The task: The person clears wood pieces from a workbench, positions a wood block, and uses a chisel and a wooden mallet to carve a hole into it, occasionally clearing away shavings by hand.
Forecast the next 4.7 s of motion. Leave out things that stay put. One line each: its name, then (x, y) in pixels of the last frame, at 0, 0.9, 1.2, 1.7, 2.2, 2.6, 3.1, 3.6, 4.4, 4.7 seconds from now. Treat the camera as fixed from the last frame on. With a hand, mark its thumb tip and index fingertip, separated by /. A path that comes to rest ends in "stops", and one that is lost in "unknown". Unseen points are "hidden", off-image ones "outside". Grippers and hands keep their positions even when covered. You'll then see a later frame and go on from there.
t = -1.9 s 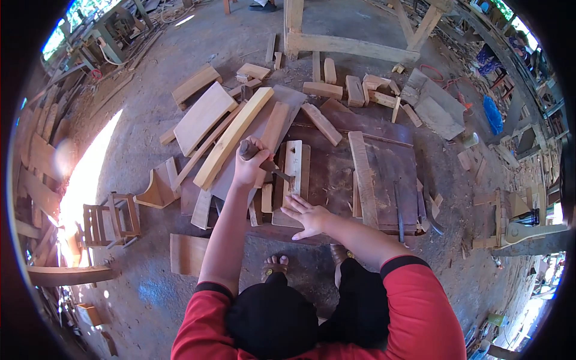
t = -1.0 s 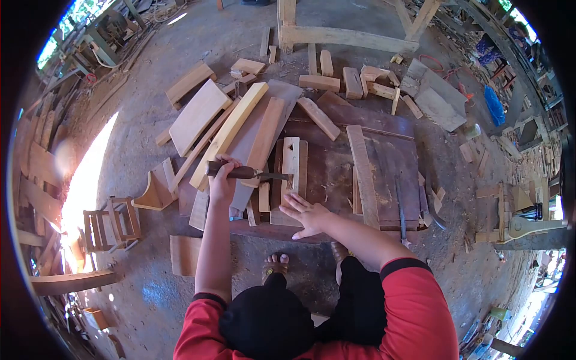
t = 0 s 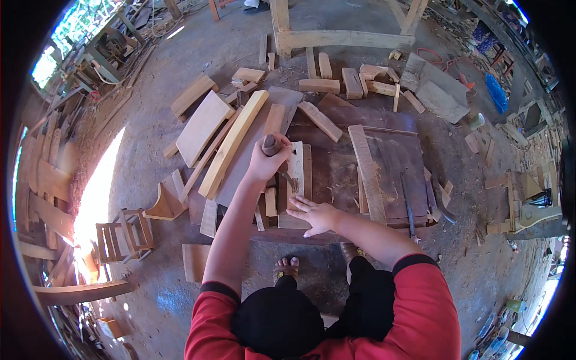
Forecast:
wooden-handled chisel: (277, 160) (281, 159) (281, 158) (282, 156) (287, 158) (290, 160) (296, 161) stops
long wooden mallet stick: (368, 174) (368, 181) (370, 181) (364, 136) (287, 122) (288, 98) (265, 129) (289, 127) (325, 112) (366, 140)
pale wood block with carved holes: (295, 175) (288, 192) stops
left hand: (288, 150)/(287, 146) (294, 154)/(287, 152) (296, 158)/(288, 156) (297, 158)/(288, 155) (303, 164)/(295, 160) (304, 164)/(295, 159) (310, 167)/(302, 161) (307, 168)/(300, 161) stops
right hand: (307, 236)/(288, 210) (362, 201)/(378, 189) (366, 198)/(382, 189) (372, 162)/(382, 158) (335, 169)/(355, 158) (335, 168)/(348, 163) (317, 177)/(338, 160) (336, 165)/(354, 156) (348, 164)/(359, 159) (374, 156)/(379, 160)

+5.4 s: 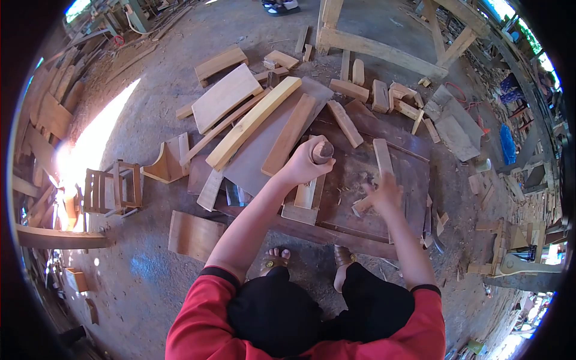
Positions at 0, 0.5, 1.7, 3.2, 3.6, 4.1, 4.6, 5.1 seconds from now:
wooden-handled chisel: (321, 154) (312, 153) (282, 159) (265, 166) (259, 171) (275, 160) (301, 152) (292, 155)
pale wood block with carved holes: (307, 184) (307, 184) (305, 171) hidden (308, 167) (309, 166) (311, 167) hidden
left hand: (332, 162)/(327, 157) (324, 160)/(319, 155) (287, 147)/(279, 143) (259, 157)/(251, 155) (247, 159)/(242, 159) (274, 147)/(271, 148) (313, 157)/(309, 155) (302, 153)/(303, 142)
right hand: (366, 187)/(385, 170) (304, 226)/(302, 197) (309, 192)/(318, 181) unknown

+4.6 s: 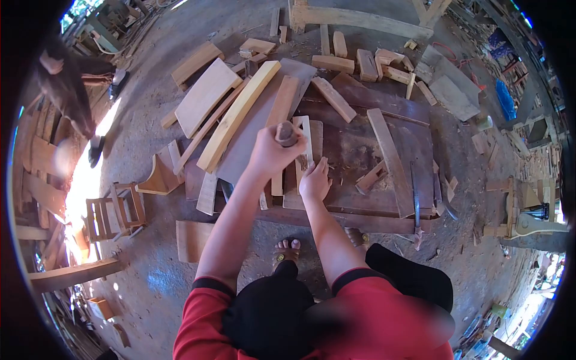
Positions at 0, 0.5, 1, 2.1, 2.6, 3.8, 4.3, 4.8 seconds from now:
wooden-handled chisel: (287, 139) (278, 144) (285, 143) (283, 151) (271, 151) (266, 153) (268, 152) (278, 149)
left hand: (301, 141)/(296, 140) (288, 139)/(288, 128) (295, 132)/(288, 132) (294, 152)/(295, 148) (263, 132)/(259, 136) (257, 137)/(253, 139) (259, 136)/(256, 138) (279, 134)/(271, 137)

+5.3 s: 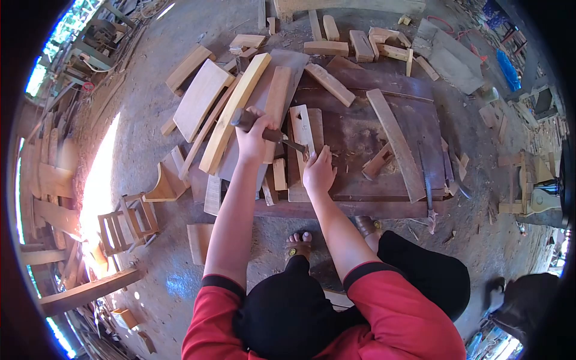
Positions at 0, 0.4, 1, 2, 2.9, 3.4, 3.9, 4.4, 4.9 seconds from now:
wooden-handled chisel: (268, 133) (268, 133) (269, 138) (267, 134) (275, 126) (273, 128) (278, 125) (275, 128) (279, 123)
left hand: (266, 117)/(261, 119) (271, 116)/(266, 119) (263, 117)/(258, 122) (259, 111)/(254, 118) (274, 104)/(273, 110) (269, 106)/(269, 114) (275, 105)/(269, 109) (278, 107)/(267, 113) (267, 97)/(271, 95)

